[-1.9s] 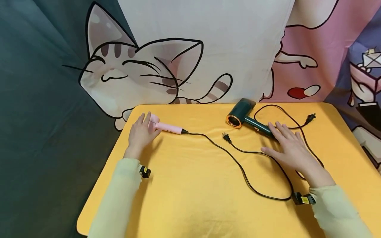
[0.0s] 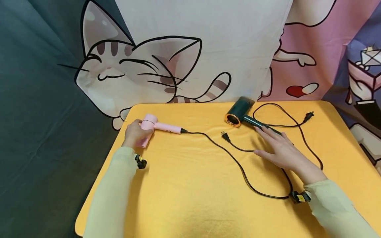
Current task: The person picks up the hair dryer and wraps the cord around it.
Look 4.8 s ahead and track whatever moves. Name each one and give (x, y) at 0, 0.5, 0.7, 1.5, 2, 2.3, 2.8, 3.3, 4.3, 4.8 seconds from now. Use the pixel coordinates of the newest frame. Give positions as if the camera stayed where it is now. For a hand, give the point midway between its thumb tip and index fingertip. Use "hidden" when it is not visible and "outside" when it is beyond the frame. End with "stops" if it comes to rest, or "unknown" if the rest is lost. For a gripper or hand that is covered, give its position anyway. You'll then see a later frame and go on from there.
pink hair dryer with black cord: (150, 126) (152, 121) (157, 121) (174, 121) (182, 123) (184, 125) (190, 132) (191, 135) (190, 136) (184, 134)
left hand: (145, 126) (147, 122) (152, 121) (169, 121) (177, 123) (180, 125) (180, 126) (178, 127) (186, 133) (180, 133)
right hand: (256, 140) (247, 137) (244, 133) (222, 125) (214, 131) (217, 130) (223, 131) (224, 131) (222, 130) (228, 126)

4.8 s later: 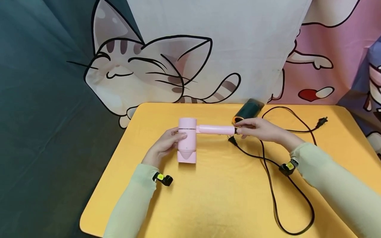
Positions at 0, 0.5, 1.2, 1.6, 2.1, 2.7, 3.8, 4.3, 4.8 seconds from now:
right hand: (237, 129) (256, 135) (251, 130) (244, 129) (238, 129) (236, 134) (242, 141) (246, 138) (244, 128)

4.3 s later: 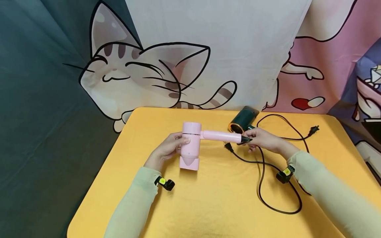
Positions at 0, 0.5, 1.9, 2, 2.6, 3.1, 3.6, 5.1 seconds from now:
right hand: (242, 144) (240, 135) (237, 153) (236, 154) (237, 156) (240, 153) (241, 146) (235, 143)

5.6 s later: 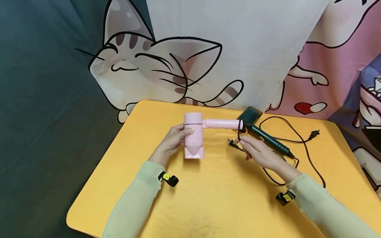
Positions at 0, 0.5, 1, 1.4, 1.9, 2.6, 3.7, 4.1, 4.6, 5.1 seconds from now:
pink hair dryer with black cord: (197, 131) (197, 134) (199, 141) (198, 140) (198, 139) (195, 133) (199, 131) (200, 132) (200, 136) (200, 139)
left hand: (193, 129) (193, 133) (195, 139) (195, 138) (195, 136) (192, 130) (194, 130) (195, 131) (197, 134) (196, 135)
right hand: (237, 143) (241, 146) (247, 143) (245, 135) (245, 132) (239, 144) (235, 148) (238, 145) (246, 136) (245, 131)

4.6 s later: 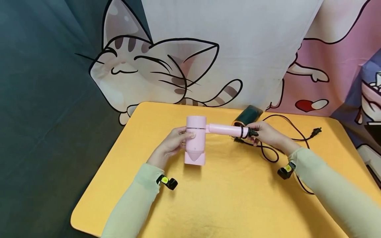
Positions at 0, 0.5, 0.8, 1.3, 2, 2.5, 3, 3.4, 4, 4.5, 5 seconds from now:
pink hair dryer with black cord: (199, 136) (199, 139) (199, 138) (199, 137) (200, 135) (202, 136) (203, 136) (202, 135) (203, 135) (202, 138) (203, 143)
left hand: (195, 134) (195, 135) (195, 135) (195, 134) (197, 133) (198, 133) (199, 133) (198, 132) (199, 132) (198, 137) (199, 140)
right hand: (245, 135) (243, 130) (241, 131) (239, 131) (239, 141) (235, 149) (235, 148) (236, 147) (236, 146) (242, 146) (245, 142)

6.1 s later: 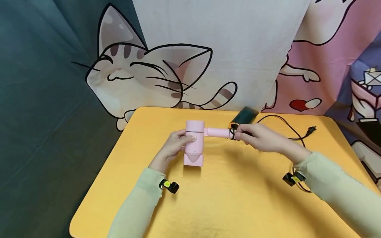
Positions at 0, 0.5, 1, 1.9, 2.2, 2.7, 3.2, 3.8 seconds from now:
pink hair dryer with black cord: (198, 139) (200, 134) (201, 134) (202, 141) (204, 143) (202, 138) (201, 132) (202, 132)
right hand: (237, 138) (235, 145) (232, 143) (239, 135) (241, 133) (233, 129) (231, 140) (229, 143)

